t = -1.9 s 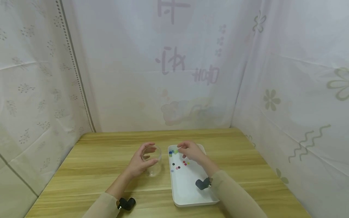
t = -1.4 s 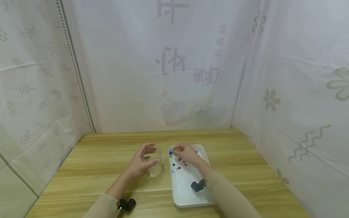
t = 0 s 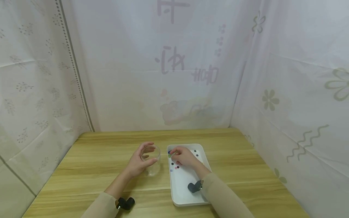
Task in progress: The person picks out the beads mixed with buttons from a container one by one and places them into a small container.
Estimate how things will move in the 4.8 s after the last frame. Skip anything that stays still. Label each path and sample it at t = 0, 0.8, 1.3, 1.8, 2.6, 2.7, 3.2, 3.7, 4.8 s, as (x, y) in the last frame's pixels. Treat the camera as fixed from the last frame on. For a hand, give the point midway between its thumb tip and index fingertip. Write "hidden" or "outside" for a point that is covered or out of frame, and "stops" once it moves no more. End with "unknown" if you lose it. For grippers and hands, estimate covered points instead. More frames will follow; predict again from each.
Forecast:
yellow bead: (169, 156) (170, 156) (170, 155) (172, 155) (172, 151) (172, 150) (175, 145) (175, 142) (168, 137)
right hand: (177, 157) (176, 160) (176, 159) (177, 158) (177, 152) (178, 151) (181, 146) (181, 143) (173, 138)

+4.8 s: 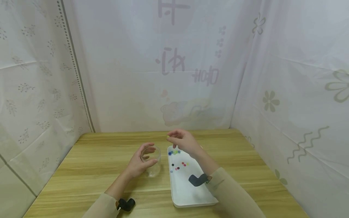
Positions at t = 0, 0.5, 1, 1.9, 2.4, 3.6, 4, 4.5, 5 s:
yellow bead: (168, 137) (164, 137) (159, 138) (152, 145) (151, 146) hidden hidden hidden hidden
right hand: (173, 138) (169, 138) (164, 139) (158, 147) (157, 148) (168, 141) (174, 140) (180, 142) (185, 145)

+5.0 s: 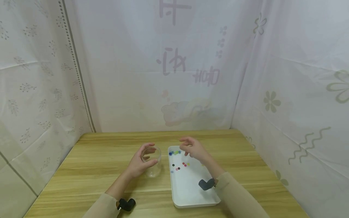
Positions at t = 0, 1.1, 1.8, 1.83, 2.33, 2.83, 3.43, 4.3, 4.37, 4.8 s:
right hand: (186, 144) (181, 151) (180, 154) (180, 154) (180, 155) (180, 157) (181, 155) (181, 152) (181, 151) (181, 149)

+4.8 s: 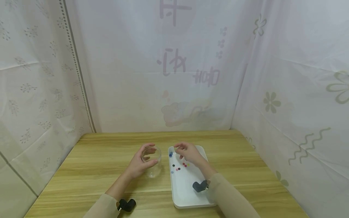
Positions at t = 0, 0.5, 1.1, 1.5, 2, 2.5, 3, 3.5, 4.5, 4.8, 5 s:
yellow bead: (176, 150) (176, 149) (174, 149) (174, 149) (173, 146) (170, 143) (168, 140) (165, 138) (156, 143) (154, 144) (154, 145)
right hand: (181, 150) (181, 149) (180, 151) (179, 150) (178, 147) (175, 145) (173, 142) (170, 139) (162, 143) (160, 145) (159, 146)

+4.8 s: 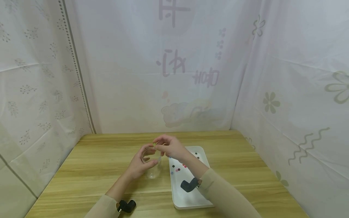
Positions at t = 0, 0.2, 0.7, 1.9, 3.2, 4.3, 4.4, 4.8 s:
right hand: (160, 146) (158, 147) (162, 145) (180, 145) (182, 150) (177, 157) stops

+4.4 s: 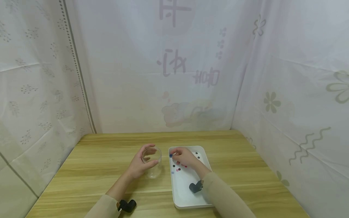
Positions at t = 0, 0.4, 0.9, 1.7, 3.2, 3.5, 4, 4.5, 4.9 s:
dark blue bead: (171, 156) (171, 157) (171, 158) (171, 158) (173, 153) (175, 151) (176, 150) (178, 147) (176, 144)
right hand: (177, 157) (178, 158) (178, 160) (178, 160) (179, 154) (181, 153) (183, 152) (183, 149) (182, 146)

